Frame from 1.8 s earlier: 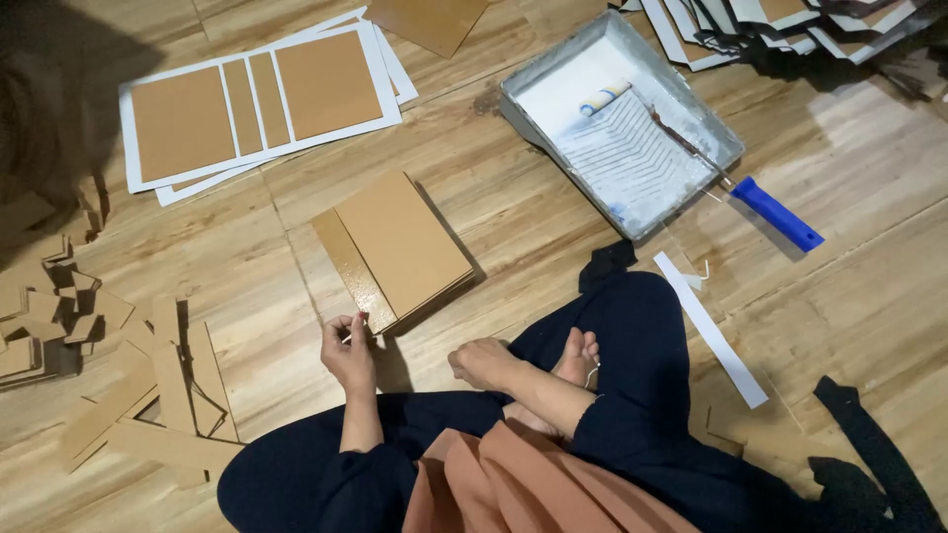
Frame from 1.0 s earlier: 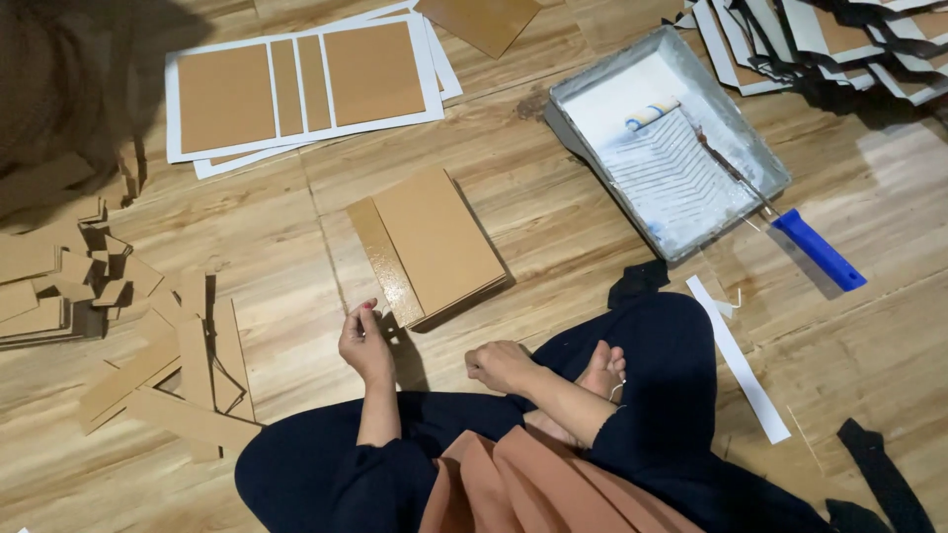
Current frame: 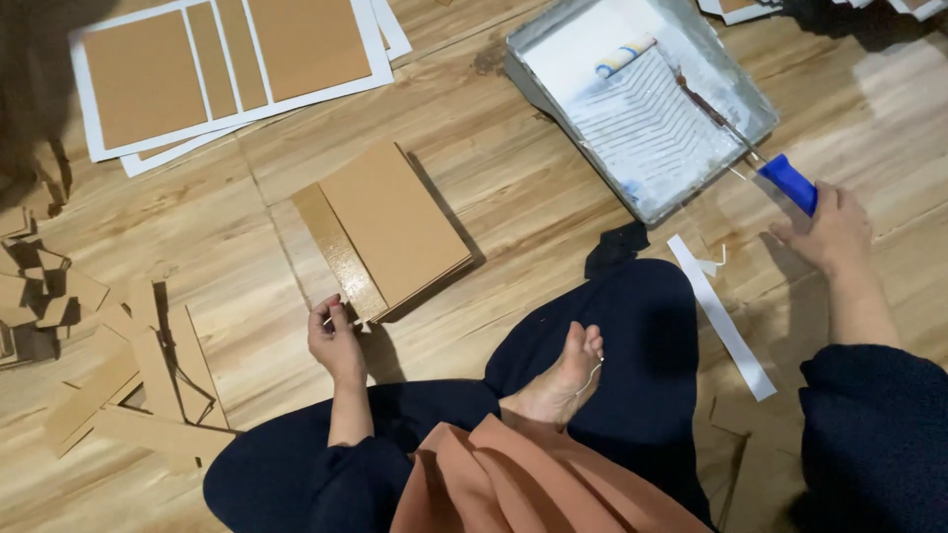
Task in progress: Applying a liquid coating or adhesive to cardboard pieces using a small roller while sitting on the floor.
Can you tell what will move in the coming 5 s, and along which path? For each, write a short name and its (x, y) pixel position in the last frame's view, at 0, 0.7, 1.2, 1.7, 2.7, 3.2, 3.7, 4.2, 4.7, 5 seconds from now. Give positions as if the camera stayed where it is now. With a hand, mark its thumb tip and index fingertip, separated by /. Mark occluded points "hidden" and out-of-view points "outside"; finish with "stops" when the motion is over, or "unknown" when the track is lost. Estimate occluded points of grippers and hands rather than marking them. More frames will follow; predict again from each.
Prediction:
small paint roller with blue handle: (720, 121) (722, 151) (694, 180) (703, 216) (697, 182) (701, 162) (673, 172) stops
brown cardboard strip: (163, 434) (163, 434) (163, 434) (163, 434) (163, 434) (119, 432) (80, 475) (217, 331) (391, 204) (359, 223)
left hand: (333, 307)/(335, 301) (325, 310)/(331, 305) (321, 315)/(323, 308) (350, 304)/(326, 294) (386, 315)/(324, 289) (167, 404)/(126, 454) (100, 492)/(106, 485) (244, 328)/(244, 330) (333, 297)/(308, 282) (346, 294)/(318, 277)
right hand: (771, 225)/(818, 183) (783, 227)/(776, 182) (743, 263)/(739, 224) (759, 319)/(737, 255) (696, 274)/(712, 242) (698, 250)/(725, 216) (561, 221)/(575, 175) (279, 348)/(287, 340) (416, 224)/(426, 216) (375, 259)/(389, 238)

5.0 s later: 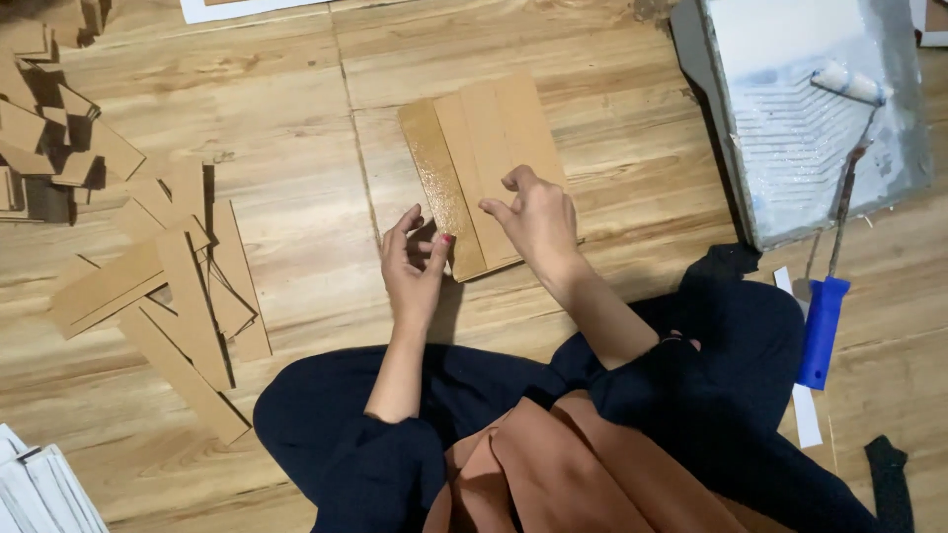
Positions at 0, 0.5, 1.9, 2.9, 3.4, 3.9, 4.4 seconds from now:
brown cardboard strip: (493, 163) (492, 165) (476, 176) stops
brown cardboard strip: (194, 308) (194, 308) (194, 308) (194, 308) (199, 294) (341, 229) (529, 153)
left hand: (445, 237)/(417, 209) (453, 243)/(418, 208) (458, 244)/(427, 205) (249, 247)/(197, 244) (219, 317)/(193, 321) (349, 262)/(343, 259) (452, 234)/(425, 200)
right hand: (487, 207)/(507, 186) (488, 207)/(522, 169) (486, 206)/(496, 175) (558, 170)/(558, 151) (600, 211)/(596, 199) (428, 269)/(427, 235) (547, 177)/(550, 166)

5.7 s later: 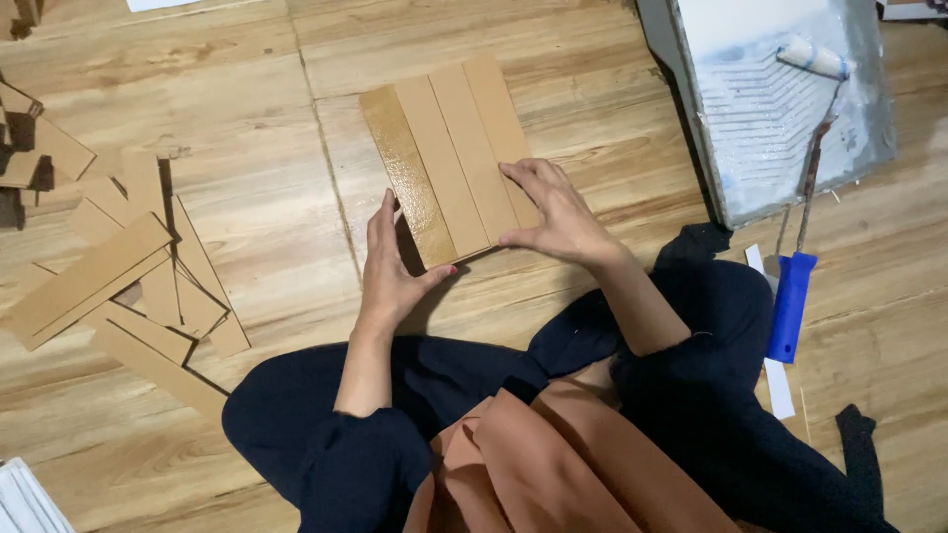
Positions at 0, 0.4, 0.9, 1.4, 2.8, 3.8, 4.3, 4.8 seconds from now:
brown cardboard strip: (159, 370) (159, 370) (159, 370) (159, 370) (214, 256) (507, 141) stops
left hand: (458, 274)/(386, 187) (453, 272)/(388, 189) (453, 271)/(388, 187) (454, 272)/(388, 189) (221, 293)/(219, 290) (458, 271)/(393, 195) stops
right hand: (502, 247)/(502, 170) (507, 254)/(499, 177) (506, 252)/(498, 178) (505, 255)/(498, 178) (434, 299)/(420, 279) (527, 169)/(534, 150) (529, 175)/(534, 152) (527, 179)/(532, 153)

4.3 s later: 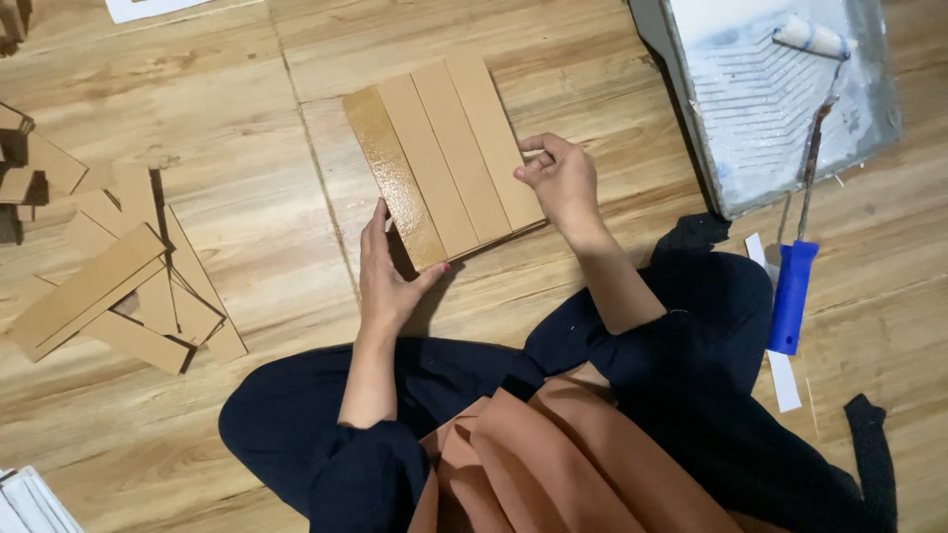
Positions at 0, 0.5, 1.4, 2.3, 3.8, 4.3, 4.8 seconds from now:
small paint roller with blue handle: (810, 158) (810, 158) (810, 158) (813, 161) (587, 297) (548, 280) (551, 299)
left hand: (449, 271)/(378, 197) (449, 271)/(379, 198) (450, 271)/(383, 198) (455, 262)/(369, 194) (452, 272)/(390, 219) (437, 266)/(402, 224) (433, 264)/(399, 225)
right hand: (518, 172)/(522, 147) (516, 176)/(520, 149) (519, 176)/(521, 150) (762, 229)/(829, 200) (670, 448)/(641, 385) (622, 412)/(598, 361) (624, 439)/(604, 387)

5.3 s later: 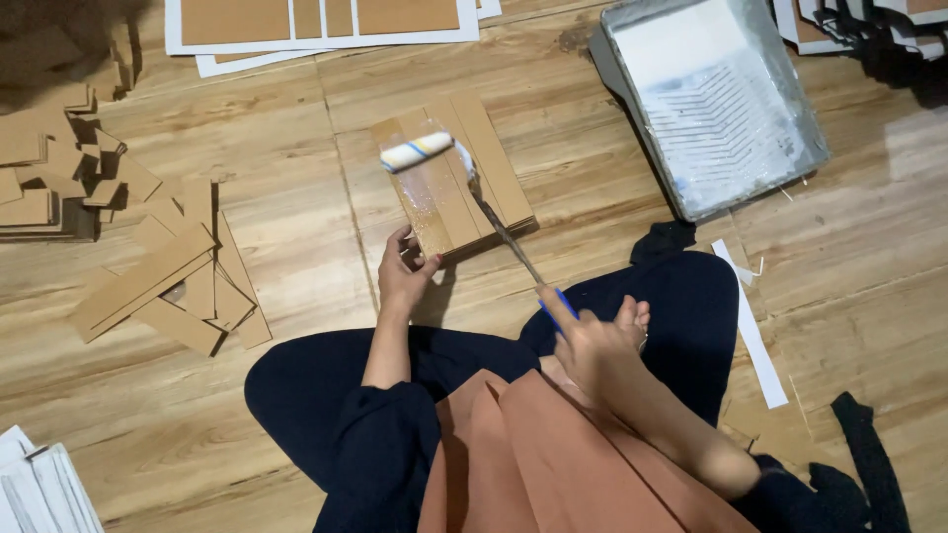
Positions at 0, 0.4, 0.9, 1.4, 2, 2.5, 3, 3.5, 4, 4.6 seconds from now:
small paint roller with blue handle: (501, 231) (493, 224) (499, 183) (539, 226) (575, 274) (527, 185) (539, 165) (541, 257) (533, 256) (591, 305)
right hand: (560, 340)/(544, 290) (561, 332)/(539, 288) (547, 290)/(536, 228) (612, 331)/(590, 300) (646, 405)/(633, 353) (572, 285)/(558, 237) (564, 269)/(556, 212) (603, 372)/(581, 315) (610, 361)/(574, 317) (692, 465)/(667, 390)

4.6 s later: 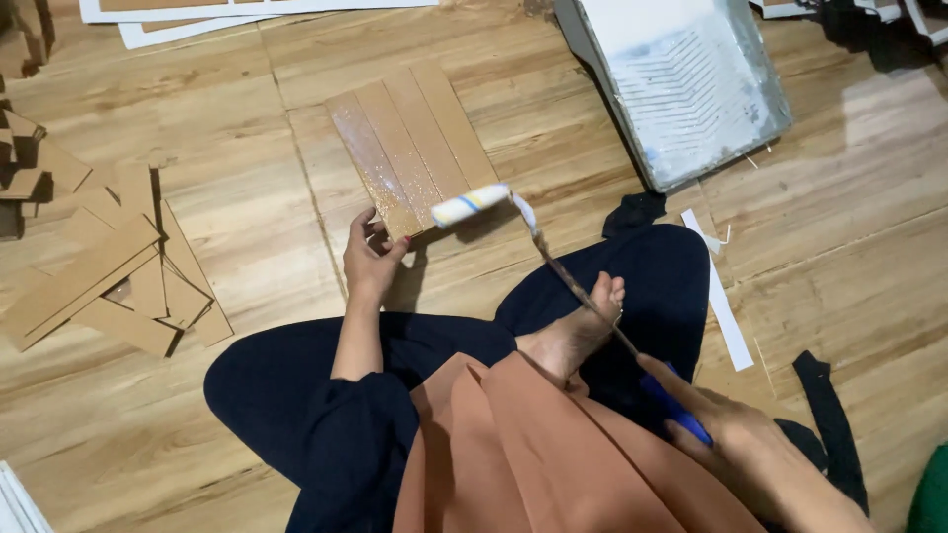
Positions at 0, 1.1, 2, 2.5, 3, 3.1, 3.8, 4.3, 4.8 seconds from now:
small paint roller with blue handle: (567, 278) (569, 255) (471, 173) (489, 230) (441, 173) (459, 199) (510, 265) (537, 280) (694, 162)
left hand: (405, 239)/(374, 211) (401, 237)/(373, 211) (407, 239)/(371, 212) (405, 236)/(376, 215) (406, 235)/(376, 215) (406, 235)/(378, 216) (377, 243)/(350, 218) (394, 248)/(325, 204) (441, 233)/(335, 191)
right hand: (670, 430)/(645, 359) (658, 391)/(634, 321) (540, 300)/(526, 234) (559, 373)/(544, 302) (516, 274)/(481, 225) (541, 310)/(512, 258) (602, 388)/(579, 332) (651, 424)/(630, 354) (711, 328)/(729, 263)

